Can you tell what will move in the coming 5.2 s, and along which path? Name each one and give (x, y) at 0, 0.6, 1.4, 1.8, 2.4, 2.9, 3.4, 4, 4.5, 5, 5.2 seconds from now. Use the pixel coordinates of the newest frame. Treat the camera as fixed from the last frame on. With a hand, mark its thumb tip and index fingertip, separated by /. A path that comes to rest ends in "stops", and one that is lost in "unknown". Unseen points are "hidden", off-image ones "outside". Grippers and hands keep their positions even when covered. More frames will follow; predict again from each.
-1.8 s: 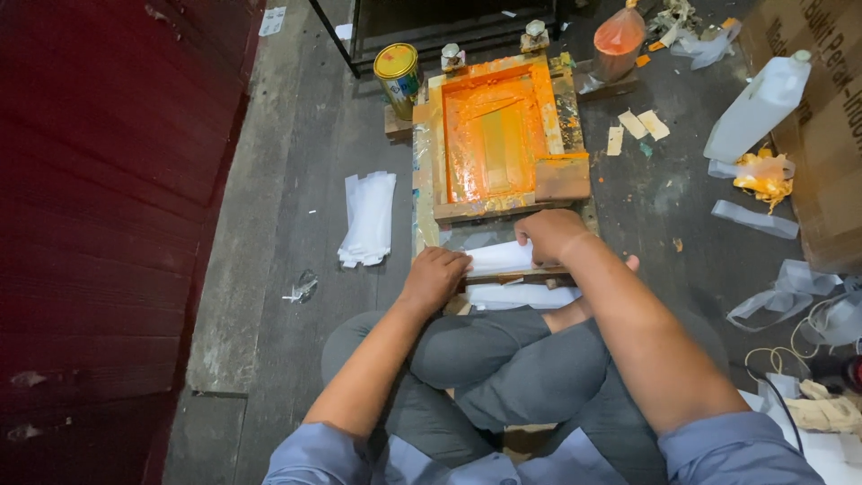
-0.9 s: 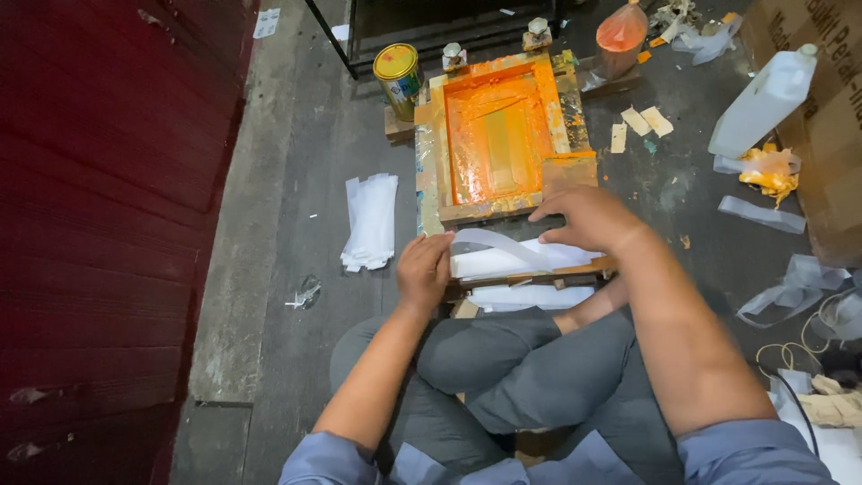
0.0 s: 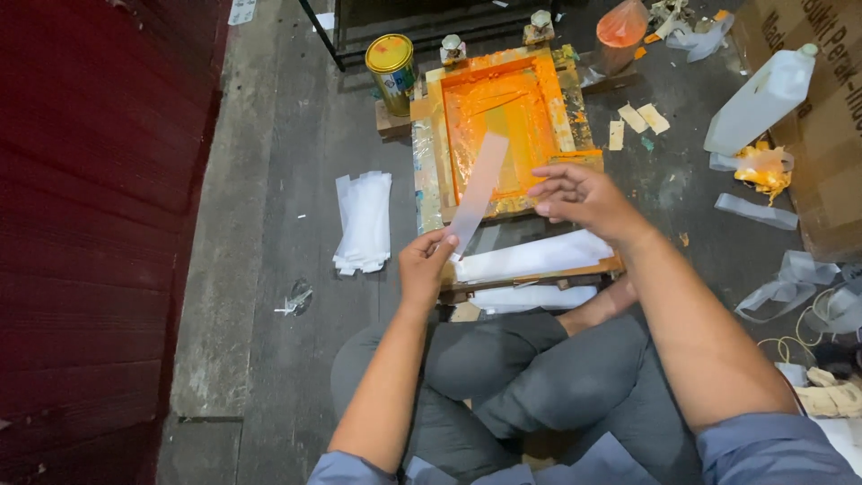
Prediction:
translucent white strip: (477, 193) (484, 209) (531, 196) (525, 203) (520, 199) (516, 211) (528, 198) (525, 200) (518, 190) stops
left hand: (455, 240)/(450, 230) (479, 246)/(473, 234) (491, 255)/(486, 241) (486, 249)/(483, 239) (467, 243)/(464, 239) (465, 247)/(468, 240) (469, 253)/(472, 242) (471, 253)/(470, 233) (469, 248)/(462, 228) stops
right hand: (538, 212)/(534, 173) (495, 233)/(496, 229) (572, 161)/(575, 159) (578, 162)/(579, 149) (571, 166)/(572, 158) (561, 171)/(570, 163) (568, 170)/(584, 145) (566, 168)/(581, 152) (539, 184)/(548, 175) (493, 232)/(496, 221) (509, 215)/(511, 204)

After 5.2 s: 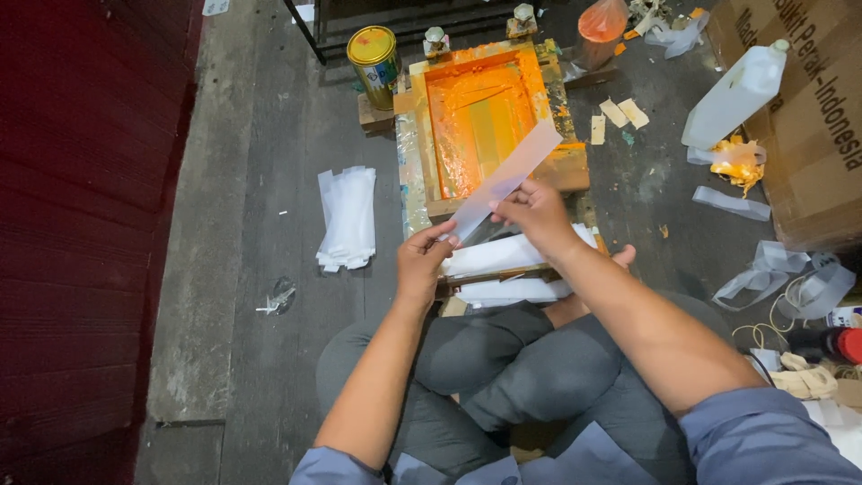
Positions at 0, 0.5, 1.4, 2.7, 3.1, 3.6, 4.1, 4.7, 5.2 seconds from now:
translucent white strip: (502, 182) (508, 186) (493, 188) (467, 216) (468, 196) (487, 165) stops
wooden screen-printing frame with orange ink: (485, 125) (485, 125) (485, 125) (483, 88) (473, 77) (474, 76) (476, 80) stops
wooden squeegee with orange ink: (564, 168) (564, 168) (564, 168) (549, 88) (561, 49) (567, 47) (561, 55) stops
left hand: (456, 242)/(448, 223) (458, 244)/(452, 223) (448, 243)/(442, 223) (413, 247)/(416, 234) (454, 243)/(447, 219) (502, 231)/(485, 206) (510, 222)/(492, 198) stops
right hand: (493, 207)/(496, 196) (539, 165)/(547, 159) (535, 199)/(535, 139) (535, 126)/(535, 101) (524, 98)/(526, 73) (522, 100)/(527, 75) (525, 107)/(529, 82) stops

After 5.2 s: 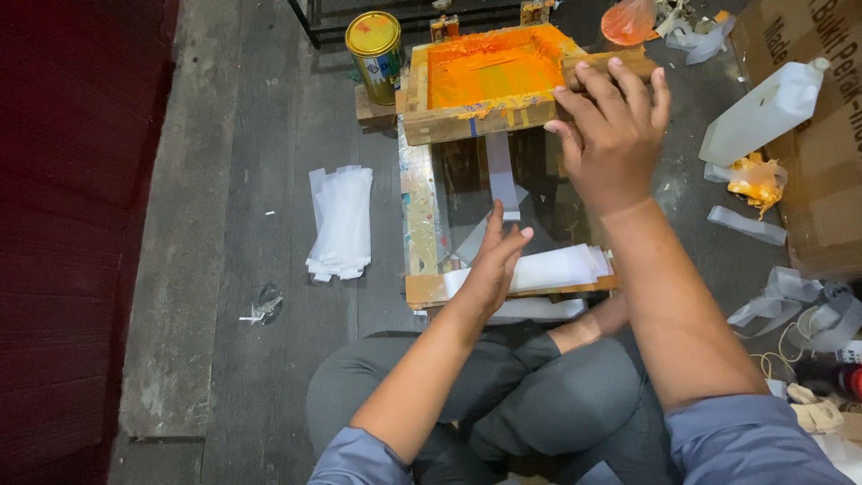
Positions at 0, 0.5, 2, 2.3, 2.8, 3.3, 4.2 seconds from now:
wooden screen-printing frame with orange ink: (492, 79) (492, 91) (495, 128) stops
wooden squeegee with orange ink: (603, 69) (597, 88) (577, 170) (571, 133) (497, 130) (504, 159) (499, 139)
left hand: (524, 236)/(502, 204) (486, 232)/(440, 200) (432, 218)/(409, 207) (434, 219)/(413, 207) (441, 217)/(417, 205) (429, 219)/(406, 207) (424, 215)/(398, 209)
right hand: (549, 117)/(558, 92) (551, 142)/(556, 106) (560, 196)/(557, 162) (567, 144)/(559, 141) (493, 138)/(478, 128) (493, 168)/(489, 161) (478, 153)/(477, 128)

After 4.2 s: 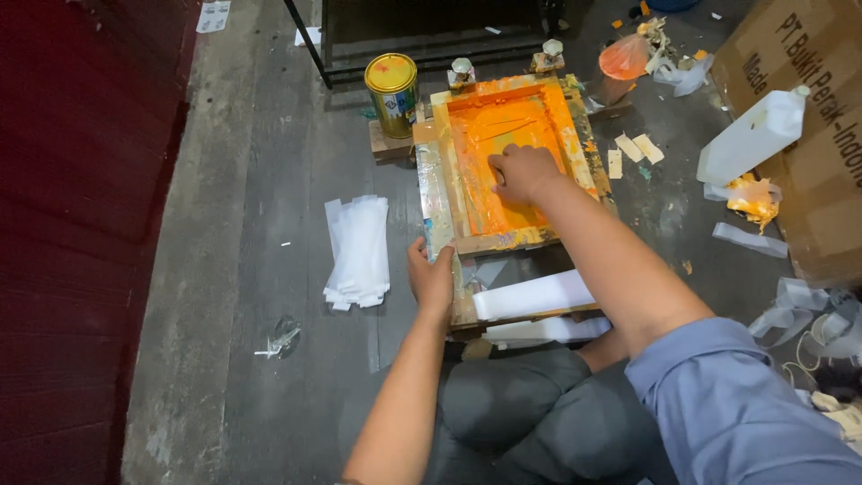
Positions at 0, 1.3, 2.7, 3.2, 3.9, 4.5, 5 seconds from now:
wooden squeegee with orange ink: (517, 172) (524, 150) (523, 170) (529, 201) (545, 210) (524, 196) (534, 228)
right hand: (498, 186)/(495, 163) (516, 167)/(507, 159) (521, 182)/(506, 174) (526, 213)/(511, 204) (532, 228)/(522, 220) (511, 203)/(504, 197) (524, 239)/(512, 224)

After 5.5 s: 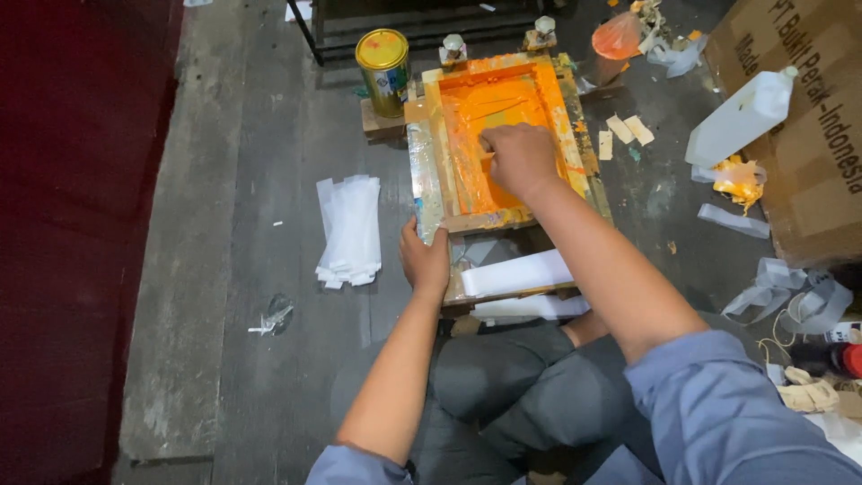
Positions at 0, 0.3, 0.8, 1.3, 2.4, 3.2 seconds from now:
wooden screen-printing frame with orange ink: (500, 139) (500, 139) (500, 139) (500, 139) (509, 139) (520, 124)
wooden squeegee with orange ink: (508, 143) (521, 191) (588, 160) (580, 194) (579, 189) (599, 154)
right hand: (500, 158)/(486, 147) (513, 203)/(502, 194) (588, 175)/(573, 146) (571, 219)/(557, 189) (557, 221)/(557, 185) (574, 189)/(579, 159)

